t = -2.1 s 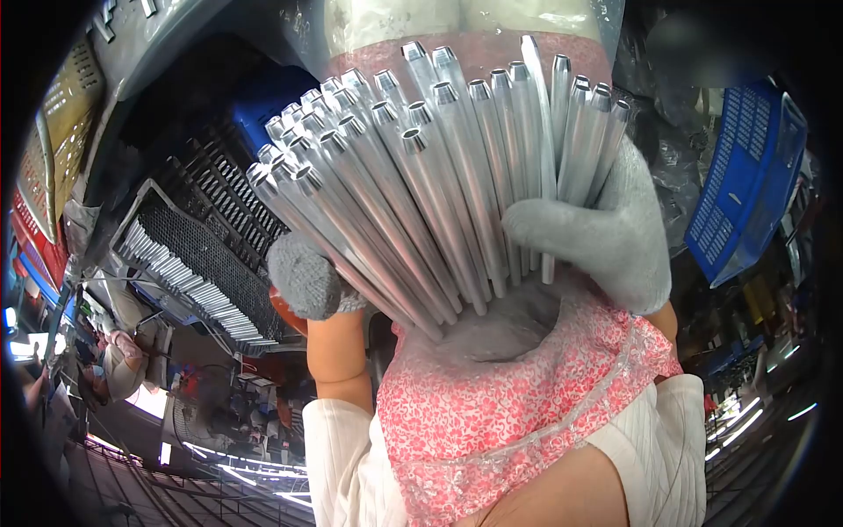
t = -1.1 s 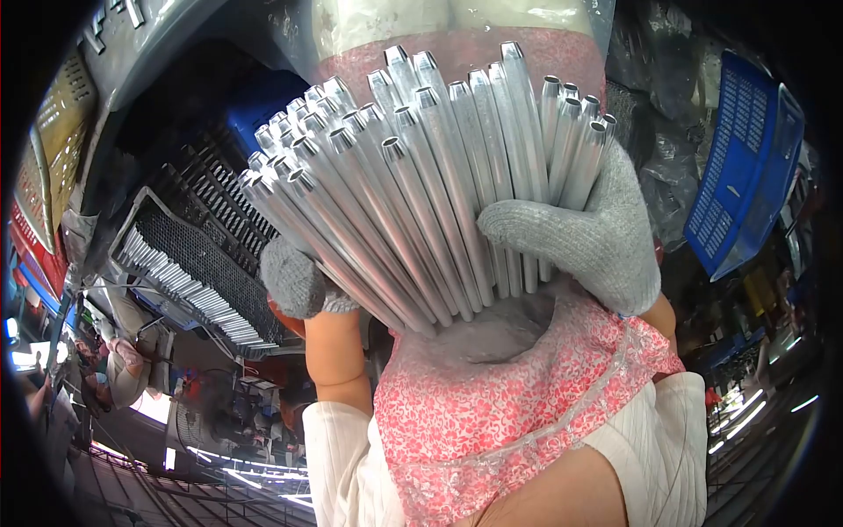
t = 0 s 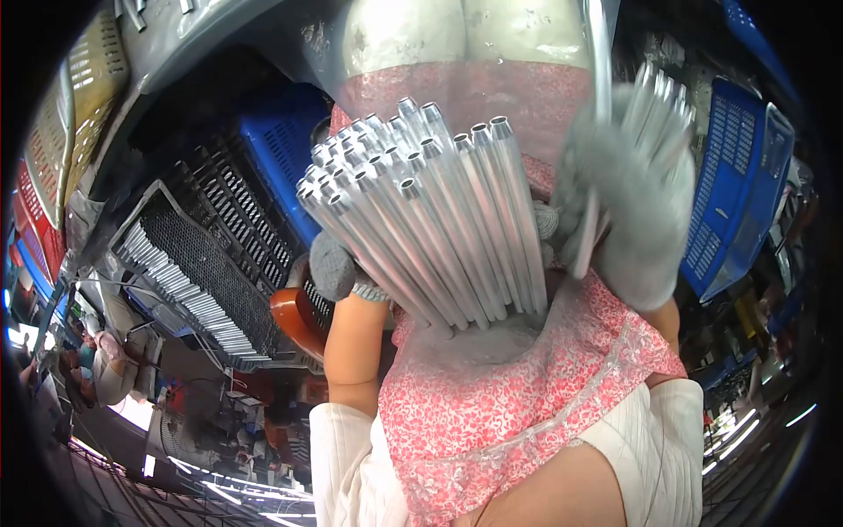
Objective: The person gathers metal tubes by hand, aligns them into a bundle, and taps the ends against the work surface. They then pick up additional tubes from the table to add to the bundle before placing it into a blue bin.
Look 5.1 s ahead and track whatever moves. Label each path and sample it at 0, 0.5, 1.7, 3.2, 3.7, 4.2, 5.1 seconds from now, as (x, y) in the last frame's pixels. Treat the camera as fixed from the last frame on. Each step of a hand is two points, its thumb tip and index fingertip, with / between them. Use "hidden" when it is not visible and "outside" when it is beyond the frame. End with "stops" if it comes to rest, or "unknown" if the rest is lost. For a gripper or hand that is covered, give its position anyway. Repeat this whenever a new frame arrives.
bundle of silver metal tubes: (432, 224) (421, 218) (441, 200) (437, 211) (440, 204) (439, 208) (457, 209)
left hand: (294, 244)/(326, 187) (302, 245)/(344, 187) unknown
right hand: (589, 127)/(563, 114) outside (512, 219)/(530, 116) (507, 216)/(551, 102) (507, 220)/(559, 108) (512, 231)/(546, 111) (501, 219)/(521, 141)

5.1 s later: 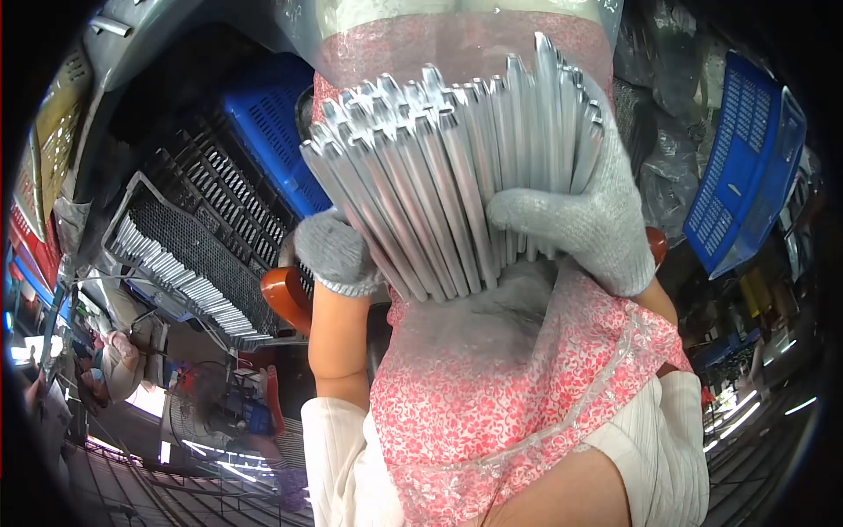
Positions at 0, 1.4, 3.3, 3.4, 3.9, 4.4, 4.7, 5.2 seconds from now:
bundle of silver metal tubes: (448, 178) (436, 156) (487, 156) (492, 165) (486, 159) (491, 138) (488, 144) (471, 150)
left hand: (274, 248)/(355, 162) (237, 246)/(282, 171) (452, 195)/(480, 159) (465, 209)/(489, 170) (466, 211)/(485, 168) (475, 201)/(466, 142) (474, 187)/(472, 132) (353, 173)/(381, 144)
right hand: (502, 190)/(524, 96) (499, 177)/(531, 54) (516, 151)/(513, 84) (536, 125)/(506, 86) (519, 145)/(495, 108) (512, 175)/(520, 109) (500, 197)/(520, 103) (526, 148)/(539, 51)

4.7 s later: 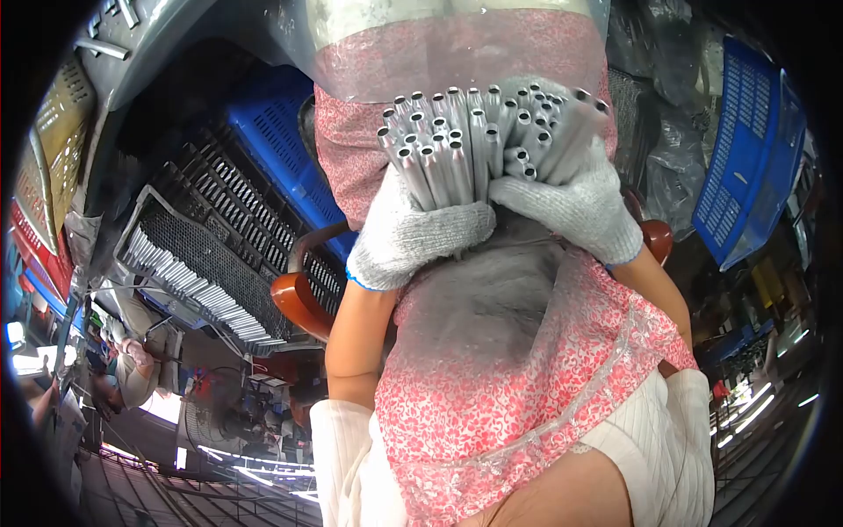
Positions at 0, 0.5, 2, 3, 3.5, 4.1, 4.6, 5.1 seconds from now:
bundle of silver metal tubes: (481, 145) (462, 152) (484, 173) (479, 172) (474, 171) (474, 173) (472, 171) (476, 166)
left hand: (468, 188)/(466, 134) (350, 180)/(376, 151) (467, 215)/(495, 176) (422, 224)/(413, 181) (407, 209)/(411, 179) (391, 219)/(406, 192) (451, 239)/(423, 157) (433, 220)/(430, 176)
right hand: (495, 197)/(512, 102) (513, 147)/(525, 48) (519, 105)/(482, 90) (521, 181)/(520, 76) (496, 194)/(523, 86) (507, 194)/(527, 79) (496, 202)/(524, 83) (504, 189)/(540, 73)

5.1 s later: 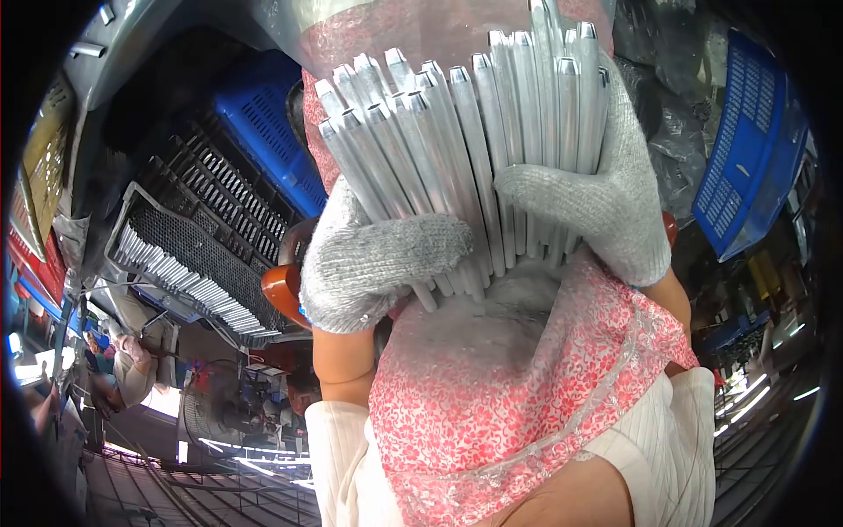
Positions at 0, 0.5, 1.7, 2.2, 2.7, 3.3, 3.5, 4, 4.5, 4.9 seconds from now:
bundle of silver metal tubes: (477, 152) (478, 147) (484, 149) (491, 143) (491, 148) (493, 142) (492, 144) (495, 148) (494, 151) (501, 147)
left hand: (430, 212)/(425, 163) (483, 201)/(458, 155) (486, 203)/(471, 159) (500, 223)/(494, 171) (502, 200)/(489, 153) (495, 195)/(482, 153) (506, 199)/(492, 156) (494, 197)/(481, 152) (489, 204)/(485, 161) (514, 199)/(497, 153)
right hand: (508, 178)/(547, 52) (516, 194)/(543, 70) (503, 175)/(526, 59) (493, 170)/(529, 48) (525, 181)/(535, 72) (509, 175)/(512, 64) (520, 181)/(526, 75) (533, 158)/(534, 87) (533, 170)/(525, 87) (541, 169)/(532, 97)

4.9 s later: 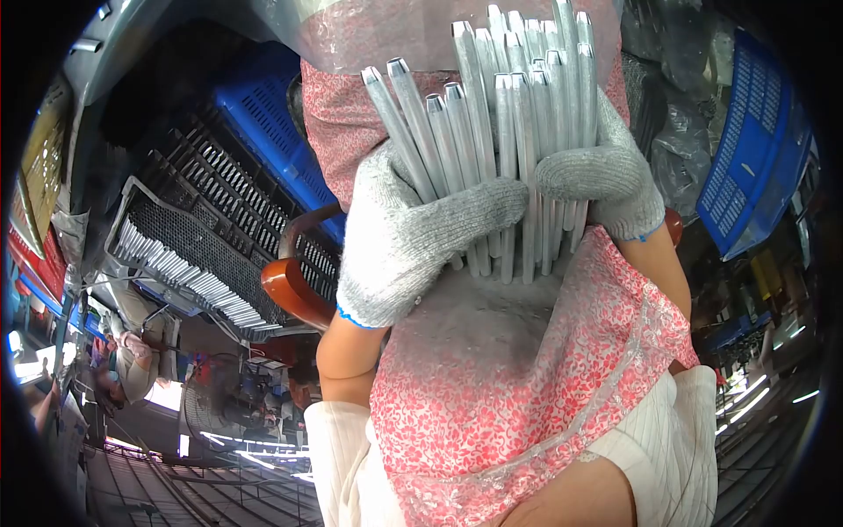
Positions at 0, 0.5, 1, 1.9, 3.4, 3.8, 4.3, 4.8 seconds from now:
bundle of silver metal tubes: (507, 138) (509, 139) (512, 138) (518, 135) (500, 121) (500, 121) (494, 126) (480, 127)
left hand: (522, 192)/(503, 143) (500, 196)/(494, 158) (497, 196)/(494, 150) (482, 196)/(476, 131) (545, 209)/(492, 68) (463, 180)/(437, 104) (454, 151)/(447, 105) (442, 165)/(433, 102)
right hand: (548, 162)/(538, 88) (542, 168)/(524, 84) (540, 160)/(525, 82) (543, 160)/(521, 83) (461, 174)/(499, 19) (475, 182)/(501, 37) (444, 172)/(495, 25) (420, 158)/(499, 8)

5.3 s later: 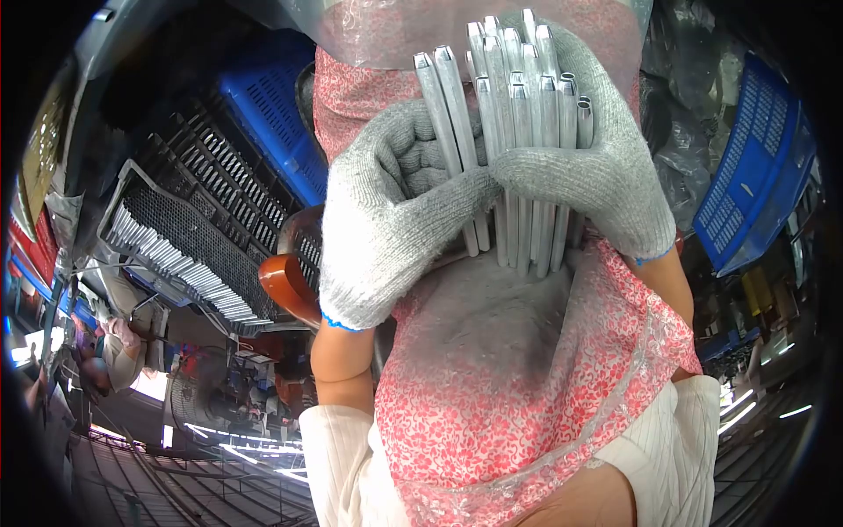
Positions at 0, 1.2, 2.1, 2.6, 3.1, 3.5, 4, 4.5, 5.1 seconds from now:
bundle of silver metal tubes: (520, 140) (517, 117) (540, 194) (508, 144) (419, 68) (415, 80) (404, 75) (398, 73) (396, 81)
left hand: (487, 183)/(461, 113) (503, 174)/(474, 65) (502, 213)/(554, 144) (369, 139)/(428, 71) (200, 185)/(271, 55) (207, 180)/(274, 65) (184, 184)/(310, 33) (190, 185)/(314, 32) (205, 184)/(269, 79)
right hand: (502, 164)/(528, 36) (492, 137)/(539, 23) (574, 100)/(509, 21) (619, 137)/outside outside (519, 80)/outside (622, 96)/(526, 0) (555, 90)/outside (584, 13)/outside

